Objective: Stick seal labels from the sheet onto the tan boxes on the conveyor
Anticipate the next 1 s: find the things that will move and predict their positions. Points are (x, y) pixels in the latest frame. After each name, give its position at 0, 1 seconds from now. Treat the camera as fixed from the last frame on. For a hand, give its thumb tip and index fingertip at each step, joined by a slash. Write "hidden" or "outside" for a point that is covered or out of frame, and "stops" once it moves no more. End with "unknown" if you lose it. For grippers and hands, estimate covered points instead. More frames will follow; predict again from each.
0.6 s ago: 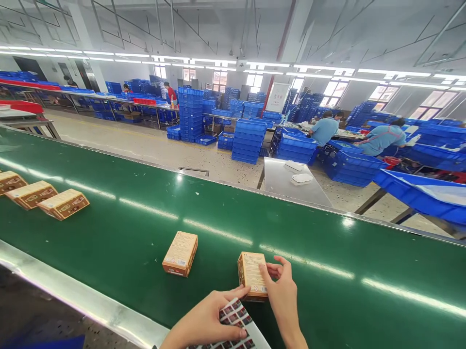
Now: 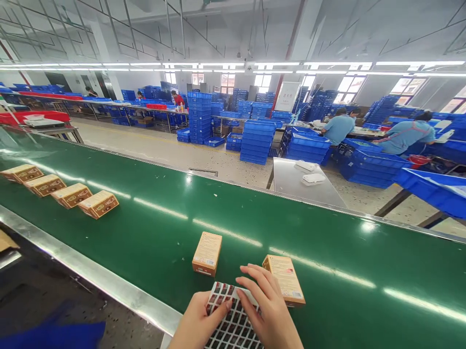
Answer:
left hand: (231, 299)/(228, 314) (231, 324)/(234, 329)
right hand: (244, 291)/(238, 283) (247, 251)/(244, 252)

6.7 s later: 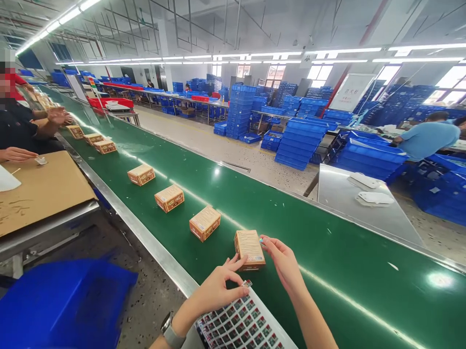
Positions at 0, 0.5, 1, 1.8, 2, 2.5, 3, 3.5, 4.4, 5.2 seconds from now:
white sheet of seal labels: (242, 324) (253, 340) outside (256, 347) (255, 346) (249, 332) (254, 345) outside outside outside
small holographic seal label: (261, 240) (269, 249) (282, 258) (312, 280) stops
small holographic seal label: hidden hidden hidden (256, 303) (253, 301) (270, 248) (279, 260) (294, 268) (380, 322) (380, 322)
left hand: (251, 292)/(248, 298) (267, 309)/(266, 316) (280, 329)/(280, 336) (262, 314)/(258, 325) (259, 313)/(255, 320) (252, 304)/(250, 305) (267, 330)/(264, 331) outside/(275, 344) (276, 332)/(277, 319) (267, 327)/(266, 334)
right hand: (265, 238)/(261, 239) (273, 247)/(270, 250) (283, 252)/(288, 253) (263, 298)/(261, 302) (263, 301)/(262, 308) (275, 252)/(273, 247) (282, 261)/(281, 259) (296, 263)/(305, 267) (292, 338)/(286, 329) (293, 340)/(287, 335)

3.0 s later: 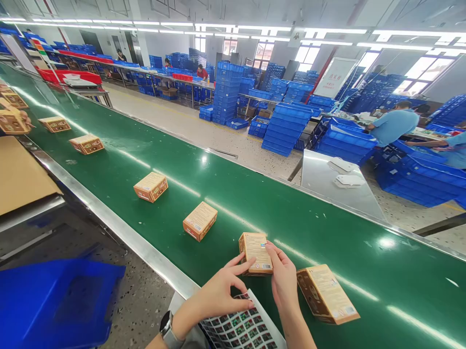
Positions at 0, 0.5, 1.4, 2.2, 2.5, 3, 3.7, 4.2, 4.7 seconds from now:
white sheet of seal labels: (242, 327) (251, 332) (256, 336) (251, 340) (253, 339) (252, 331) (255, 337) (266, 346) (247, 329)
small holographic seal label: (264, 245) (279, 251) (358, 299) stops
small holographic seal label: hidden hidden hidden hidden hidden (308, 291) (318, 271) (332, 283) (401, 315)
left hand: (253, 311)/(251, 312) (267, 326)/(261, 323) (262, 315)/(263, 303) (253, 310)/(252, 317) (255, 309)/(252, 316) (255, 301)/(252, 308) (279, 332)/(276, 332) (293, 344)/(288, 343) (264, 298)/(261, 302)
right hand: (267, 245)/(266, 243) (280, 246)/(288, 248) (277, 319)/(271, 309) (277, 320)/(272, 315) (279, 314)/(276, 322) (284, 317)/(275, 313) (312, 271)/(306, 268) (321, 276)/(321, 278) (291, 301)/(285, 289)

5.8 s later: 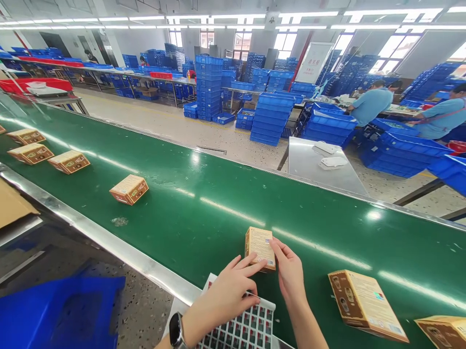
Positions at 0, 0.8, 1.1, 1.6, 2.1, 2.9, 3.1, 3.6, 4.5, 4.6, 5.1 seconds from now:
white sheet of seal labels: (239, 325) (252, 326) (249, 323) (239, 317) (241, 319) (247, 323) (249, 323) (257, 323) (255, 320) (253, 319) (229, 320)
small holographic seal label: (269, 241) (306, 258) (306, 258) (306, 258) (306, 258) (306, 258) (306, 258) hidden hidden hidden hidden
small holographic seal label: hidden hidden hidden hidden (263, 267) (269, 268) (272, 267) (277, 265) (273, 263) (273, 262) (262, 223)
left hand: (259, 302)/(258, 307) (263, 296)/(263, 297) (252, 300)/(246, 301) (244, 294)/(241, 299) (250, 308)/(242, 306) (249, 309)/(242, 310) (249, 309)/(243, 312) (245, 307)/(243, 312) (246, 313)/(246, 292) (246, 304)/(243, 299) (222, 314)/(221, 309)
right hand: (271, 240)/(270, 239) (272, 294)/(268, 279) (270, 295)/(263, 281) (268, 296)/(264, 295) (266, 296)/(262, 265) (273, 296)/(269, 267) (275, 297)/(271, 267) (282, 293)/(279, 264) (277, 291)/(274, 262) (275, 291)/(273, 261) (265, 240)/(264, 225)

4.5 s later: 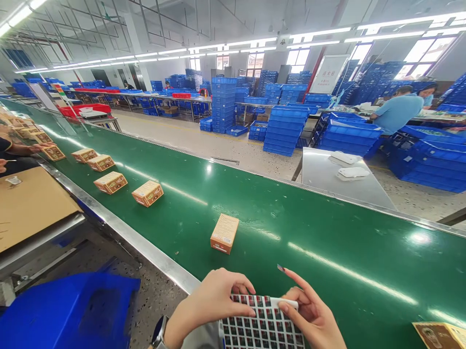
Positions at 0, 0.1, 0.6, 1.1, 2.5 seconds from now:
white sheet of seal labels: (262, 324) (260, 322) (236, 318) (239, 316) (250, 322)
small holographic seal label: (280, 268) (280, 266) (271, 229) (264, 236) (302, 258)
left hand: (253, 315)/(254, 296) (253, 307)/(251, 303) (230, 311)/(228, 307) (239, 296)/(243, 301) (248, 297)/(249, 303)
right hand: (284, 296)/(283, 269) (282, 296)/(282, 268) (274, 246)/(274, 232) (269, 237)/(267, 237) (288, 282)/(282, 274)

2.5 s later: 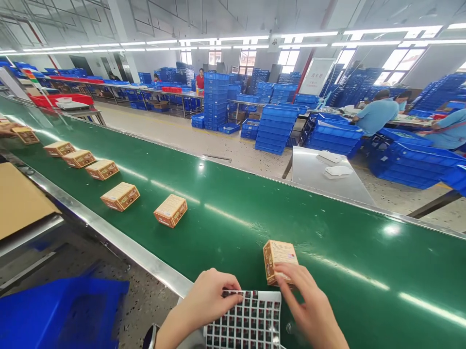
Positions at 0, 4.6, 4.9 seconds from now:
white sheet of seal labels: (243, 321) (266, 308) (265, 320)
small holographic seal label: hidden (299, 267) (313, 259)
left hand: (241, 296)/(241, 302) (253, 300)/(246, 296) (257, 305)/(252, 305)
right hand: (280, 279)/(273, 271) (299, 296)/(297, 271) (316, 272)/(308, 263)

